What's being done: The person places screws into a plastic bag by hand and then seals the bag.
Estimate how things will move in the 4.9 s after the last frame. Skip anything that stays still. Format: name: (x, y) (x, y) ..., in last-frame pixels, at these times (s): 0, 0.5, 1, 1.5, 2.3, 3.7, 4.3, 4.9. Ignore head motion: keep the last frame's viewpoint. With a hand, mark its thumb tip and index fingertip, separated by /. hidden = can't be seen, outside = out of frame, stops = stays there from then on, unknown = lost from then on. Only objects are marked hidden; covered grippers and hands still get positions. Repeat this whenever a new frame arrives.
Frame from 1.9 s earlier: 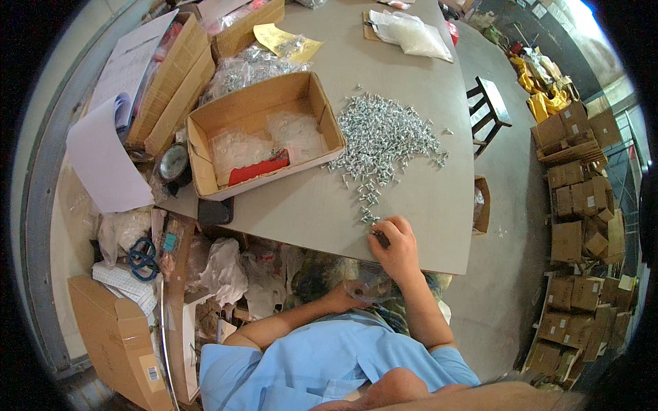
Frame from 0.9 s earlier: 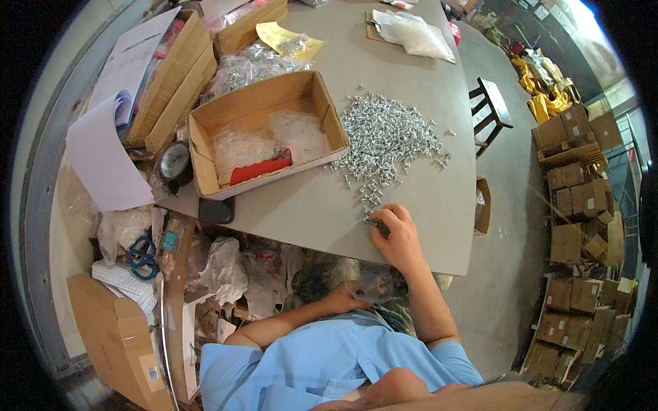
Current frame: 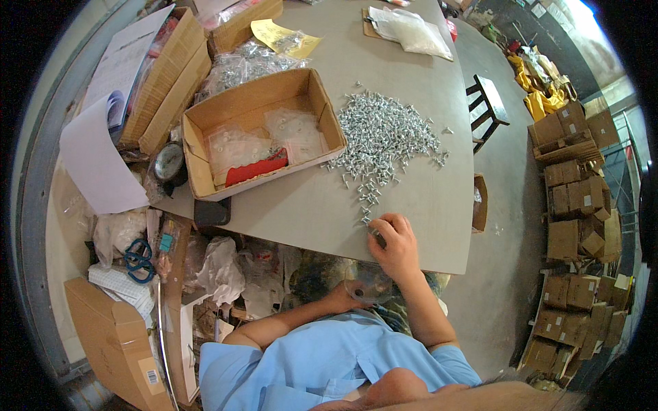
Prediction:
clear plastic funnel: (369, 284) (370, 284) (370, 284) (368, 284) (370, 285) (355, 286) (367, 293) (374, 288)
small clear zip bag: hidden hidden hidden hidden hidden (338, 282) (354, 280) (264, 146)
left hand: (370, 306)/(365, 292) (369, 308)/(369, 295) (370, 307)/(368, 290) (369, 306)/(368, 293) (368, 306)/(365, 290) (349, 287)/(352, 270) (354, 265)/(347, 263) (254, 145)/(259, 136)
right hand: (374, 235)/(376, 228) (370, 237)/(373, 222) (369, 229)/(369, 215) (374, 246)/(372, 236) (374, 221)/(373, 213) (358, 293)/(359, 286) (366, 280)/(367, 274) (337, 210)/(345, 175)

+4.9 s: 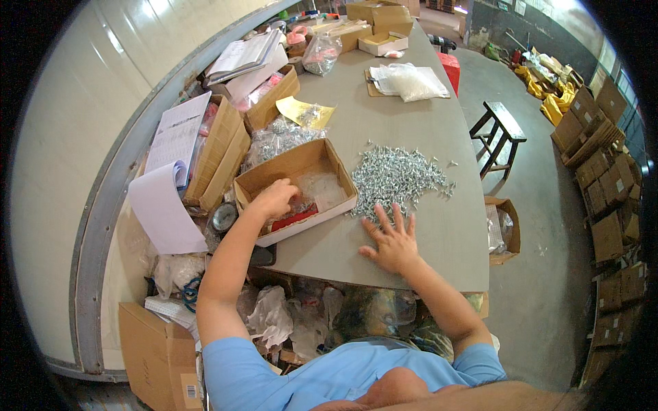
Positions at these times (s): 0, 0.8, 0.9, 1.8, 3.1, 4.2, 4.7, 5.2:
small clear zip bag: hidden (355, 258) (356, 254) (359, 316) hidden hidden hidden hidden
bunch of silver screws: (381, 218) (393, 230) (391, 232) (401, 246) (392, 231) (387, 229) (392, 281) hidden
left hand: (290, 205)/(294, 198) (354, 264)/(353, 242) (354, 262)/(350, 241) (363, 314)/(359, 313) (402, 333)/(397, 325) stops
right hand: (362, 250)/(366, 221) (390, 266)/(400, 234) (394, 275)/(402, 242) (412, 263)/(414, 252) (397, 273)/(398, 267) (386, 241)/(390, 223) (390, 281)/(390, 275) (376, 230)/(381, 227)

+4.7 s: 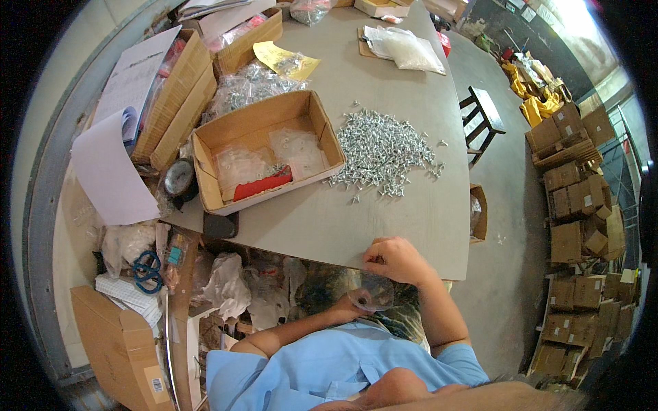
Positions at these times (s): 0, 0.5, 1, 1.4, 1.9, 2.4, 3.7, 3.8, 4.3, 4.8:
clear plastic funnel: (371, 292) (372, 291) (365, 296) (350, 298) (365, 297) (371, 293) stops
small clear zip bag: hidden hidden hidden (332, 299) (352, 296) (324, 225) hidden hidden hidden hidden
small clear zip bag: hidden hidden hidden hidden hidden hidden (308, 193) (323, 219) (325, 281) (343, 305)
bunch of silver screws: hidden hidden hidden hidden hidden hidden (369, 221) (376, 229) (377, 232) (372, 228)
left hand: (375, 312)/(368, 305) (373, 311)/(367, 304) (373, 304)/(365, 298) (333, 323)/(335, 308) (350, 292)/(348, 285) (313, 211)/(310, 212) (305, 186)/(309, 184) (316, 219)/(322, 214) (329, 278)/(330, 273) (348, 315)/(345, 308)
right hand: (368, 260)/(368, 253) (357, 201)/(363, 198) (370, 281)/(371, 277) (347, 313)/(341, 306) (359, 296)/(362, 290) (382, 272)/(384, 270) (366, 260)/(376, 223) (377, 263)/(389, 226) (390, 251)/(392, 233) (392, 247)/(395, 238)

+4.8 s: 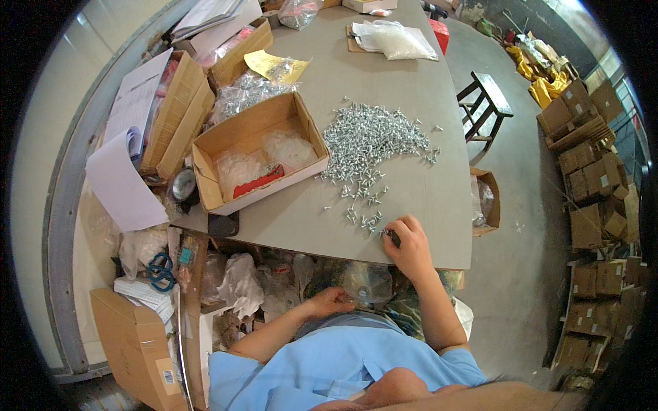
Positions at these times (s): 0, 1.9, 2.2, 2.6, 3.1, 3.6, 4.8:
clear plastic funnel: (368, 284) (373, 284) (373, 284) (374, 285) (374, 286) (346, 292) (367, 285)
small clear zip bag: (349, 300) hidden hidden hidden hidden (330, 292) (265, 164)
bunch of silver screws: (366, 220) (359, 216) (351, 216) (356, 216) (371, 262) hidden hidden
left hand: (353, 310)/(351, 302) (379, 303)/(372, 293) (379, 302)/(372, 294) (380, 303)/(373, 293) (377, 299)/(371, 291) (338, 317)/(344, 297) (267, 125)/(272, 118)
right hand: (388, 238)/(390, 228) (364, 225)/(360, 210) (367, 251)/(365, 243) (352, 224)/(355, 218) (368, 261)/(370, 258) (339, 307)/(329, 297) (370, 218)/(381, 184)

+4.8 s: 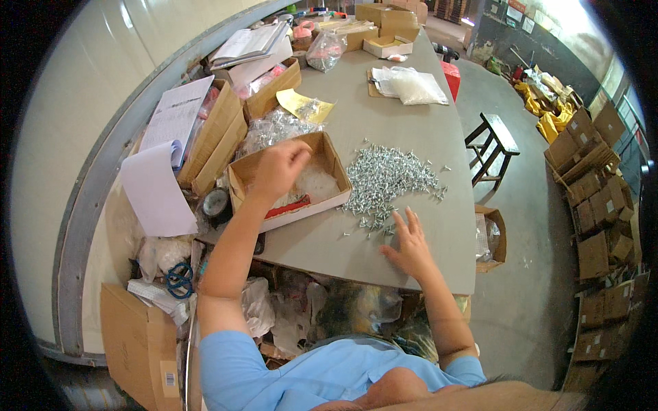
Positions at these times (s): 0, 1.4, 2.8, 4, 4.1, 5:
clear plastic funnel: (378, 306) (378, 306) (383, 314) (388, 315) stops
bunch of silver screws: (376, 221) (384, 253) (373, 241) (373, 241) (373, 241) (380, 235)
left hand: (301, 158)/(305, 153) (309, 195)/(303, 194) (386, 333)/(380, 326) (388, 332)/(383, 326) stops
right hand: (384, 247)/(394, 217) (396, 272)/(398, 248) (392, 286)/(392, 278) (383, 271)/(385, 264) (381, 280)/(382, 272) (381, 243)/(383, 230)

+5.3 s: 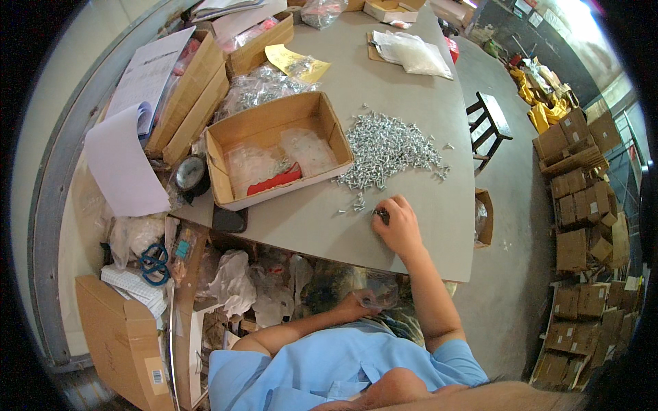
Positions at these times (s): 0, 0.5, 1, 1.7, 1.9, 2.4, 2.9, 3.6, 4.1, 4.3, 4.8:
clear plastic funnel: (376, 293) (372, 292) (361, 294) (365, 295) (368, 296) (376, 291) stops
small clear zip bag: hidden hidden (335, 295) (359, 284) (357, 279) (269, 161) (269, 161) (269, 161) hidden hidden hidden
small clear zip bag: hidden hidden hidden hidden hidden hidden hidden (269, 147) (316, 203) (335, 253) (335, 295)
bunch of silver screws: (380, 214) (383, 276) hidden hidden hidden hidden hidden hidden hidden hidden hidden
bunch of silver screws: hidden hidden hidden hidden hidden hidden (385, 182) (395, 217) (397, 239) stops
left hand: (379, 311)/(373, 304) (378, 309)/(373, 302) (347, 310)/(343, 299) (359, 276)/(358, 271) (352, 259)/(350, 258) (255, 144)/(258, 142) (255, 152)/(254, 149) (269, 137)/(265, 133) (313, 199)/(312, 190) (335, 250)/(332, 249) (337, 293)/(339, 289)
right hand: (379, 219)/(381, 207) (384, 278)/(383, 273) (367, 293)/(364, 284) (370, 282)/(373, 274) (380, 279)/(384, 275) (379, 244)/(379, 223) (361, 210)/(368, 180) (377, 235)/(399, 200) (391, 255)/(399, 226) (398, 255)/(405, 227) (400, 250)/(404, 242)

